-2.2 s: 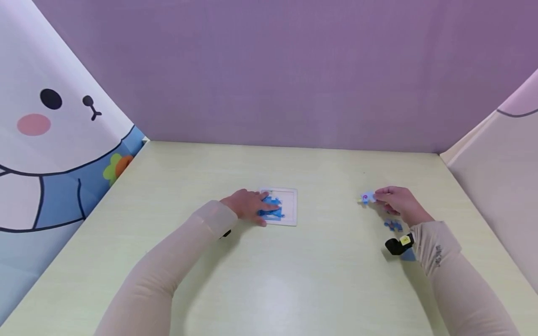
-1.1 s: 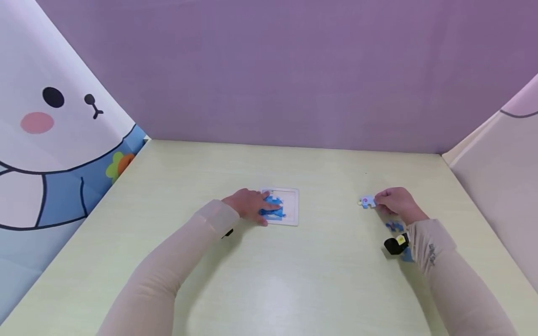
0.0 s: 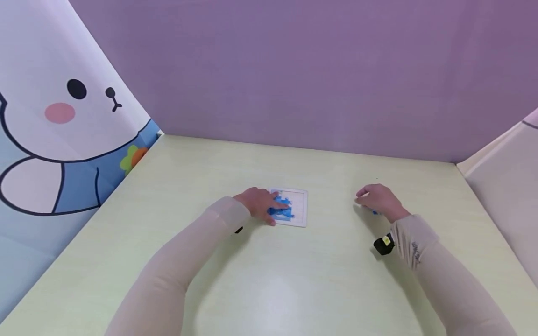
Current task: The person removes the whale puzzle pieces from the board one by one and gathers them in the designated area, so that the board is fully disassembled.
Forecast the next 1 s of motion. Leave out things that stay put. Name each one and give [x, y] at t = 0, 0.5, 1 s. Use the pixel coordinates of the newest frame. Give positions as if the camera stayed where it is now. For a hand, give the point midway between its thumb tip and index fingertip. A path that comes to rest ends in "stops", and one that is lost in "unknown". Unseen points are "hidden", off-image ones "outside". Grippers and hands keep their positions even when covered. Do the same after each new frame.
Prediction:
right hand: [355, 199] [328, 201] [297, 201]

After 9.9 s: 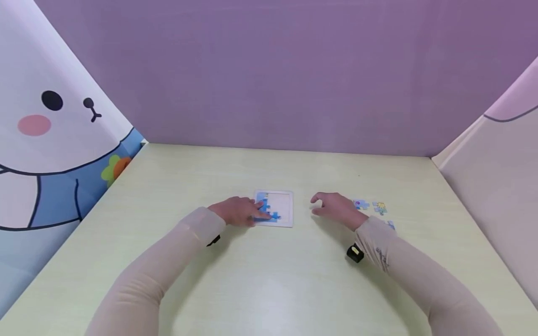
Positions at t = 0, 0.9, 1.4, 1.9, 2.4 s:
right hand: [311, 208] [272, 212] [271, 215] stops

